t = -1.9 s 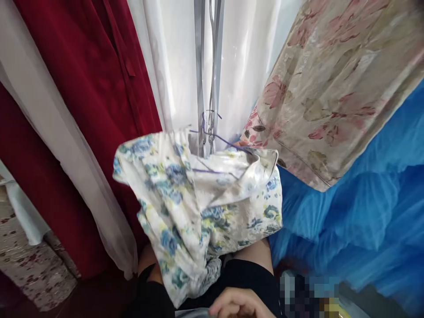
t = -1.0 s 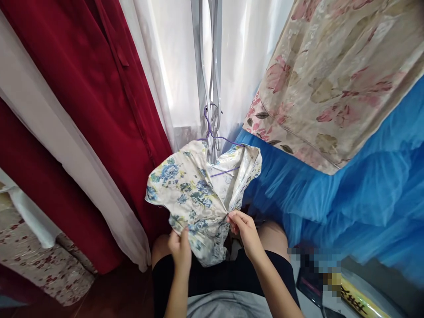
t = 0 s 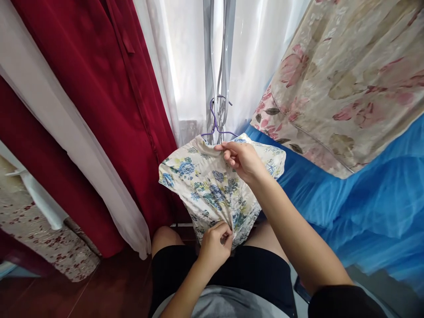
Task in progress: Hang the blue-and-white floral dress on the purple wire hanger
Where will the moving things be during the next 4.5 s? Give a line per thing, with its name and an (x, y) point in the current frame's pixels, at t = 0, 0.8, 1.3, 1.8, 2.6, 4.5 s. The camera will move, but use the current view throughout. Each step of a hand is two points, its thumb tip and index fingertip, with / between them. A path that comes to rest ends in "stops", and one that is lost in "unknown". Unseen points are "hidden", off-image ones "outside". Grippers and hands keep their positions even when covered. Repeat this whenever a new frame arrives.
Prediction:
blue-and-white floral dress: (219, 190) (207, 185) (210, 184) (225, 194) (257, 222) (188, 225)
purple wire hanger: (216, 133) (216, 133) (216, 133) (216, 133) (216, 133) (157, 171)
left hand: (230, 236)/(233, 241) (210, 139)/(210, 145) (175, 127)/(178, 132) (180, 175)/(183, 182) (233, 224)/(227, 228) (162, 129)/(171, 146)
right hand: (223, 144)/(219, 151) (221, 161)/(217, 171) (215, 162)/(223, 175) (226, 184)/(231, 197) (264, 189)/(270, 189) (218, 184)/(207, 176)

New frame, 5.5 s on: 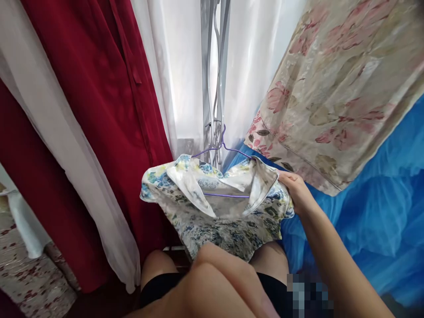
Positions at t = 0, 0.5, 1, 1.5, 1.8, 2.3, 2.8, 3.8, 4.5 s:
blue-and-white floral dress: (219, 212) (223, 206) (224, 197) (220, 194) (220, 198) (218, 200) (221, 199) (228, 210) (233, 252)
right hand: (271, 171)/(267, 177) (240, 217)/(237, 220) (219, 205)/(221, 210) (218, 209)/(222, 218) (221, 217)/(226, 227) (224, 201)/(226, 210) (226, 165)/(224, 172) (236, 200)/(239, 207) (234, 225)/(225, 230)

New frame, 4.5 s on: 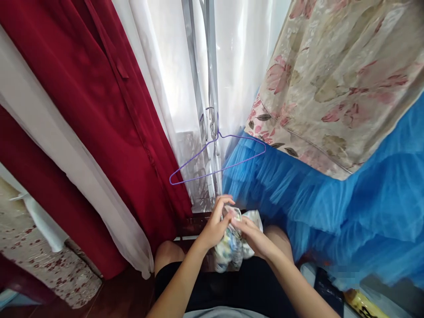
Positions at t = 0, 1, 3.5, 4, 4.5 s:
blue-and-white floral dress: (232, 243) (204, 215) hidden hidden (203, 207)
purple wire hanger: (218, 153) (220, 151) hidden hidden (206, 152)
left hand: (233, 211)/(237, 207) (174, 173)/(174, 173) unknown
right hand: (233, 216)/(225, 221) (233, 172)/(230, 174) (259, 244)/(233, 234) (247, 249)/(231, 254) (223, 215)/(222, 216)

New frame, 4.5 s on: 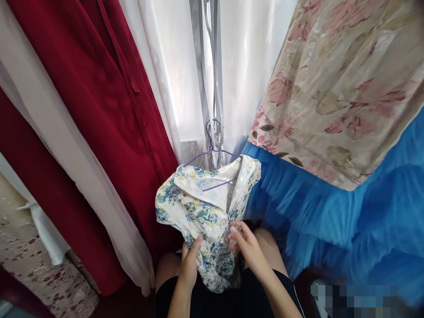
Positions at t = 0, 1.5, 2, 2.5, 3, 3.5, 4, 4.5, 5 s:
blue-and-white floral dress: (209, 216) (215, 213) (213, 206) (208, 199) (213, 215) (211, 209) (225, 226) (227, 266) (262, 231)
left hand: (198, 237)/(196, 229) (226, 250)/(226, 254) (229, 230)/(231, 236) (219, 235)/(228, 234) (214, 173)/(214, 166) (167, 150)/(169, 158) (191, 209)/(193, 214) (232, 224)/(233, 224) (236, 259)/(228, 261)
right hand: (230, 226)/(228, 226) (223, 228)/(226, 241) (230, 224)/(238, 235) (217, 163)/(217, 169) (220, 170)/(224, 179) (214, 190)/(221, 196) (224, 220)/(228, 230) (228, 245)/(230, 255) (274, 186)/(273, 189)

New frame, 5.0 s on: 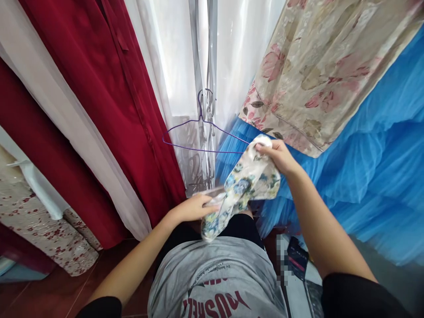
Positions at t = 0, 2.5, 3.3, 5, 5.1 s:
blue-and-white floral dress: (242, 185) (214, 171) (215, 176) (215, 172) (214, 169)
purple wire hanger: (203, 133) (233, 111) (216, 129) stops
left hand: (219, 209)/(213, 213) (169, 130)/(185, 137) (196, 203)/(195, 200) unknown
right hand: (254, 148)/(254, 153) (273, 127)/(274, 136) (249, 180)/(244, 184) (228, 187)/(230, 192) (228, 187)/(230, 193)

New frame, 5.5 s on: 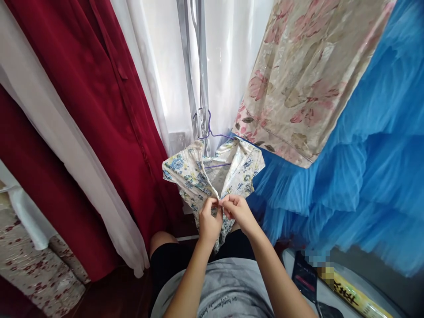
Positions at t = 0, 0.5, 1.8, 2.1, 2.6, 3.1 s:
blue-and-white floral dress: (213, 181) (208, 185) (218, 194) (234, 200) (217, 233) (228, 218)
left hand: (220, 206)/(221, 207) (219, 213)/(218, 216) (174, 188)/(178, 194) (204, 196)/(206, 200) (225, 194)/(226, 199) unknown
right hand: (219, 201)/(223, 207) (213, 143)/(217, 148) (214, 193)/(218, 199) (255, 197)/(254, 201) (219, 210)/(224, 218) (247, 177)/(249, 184)

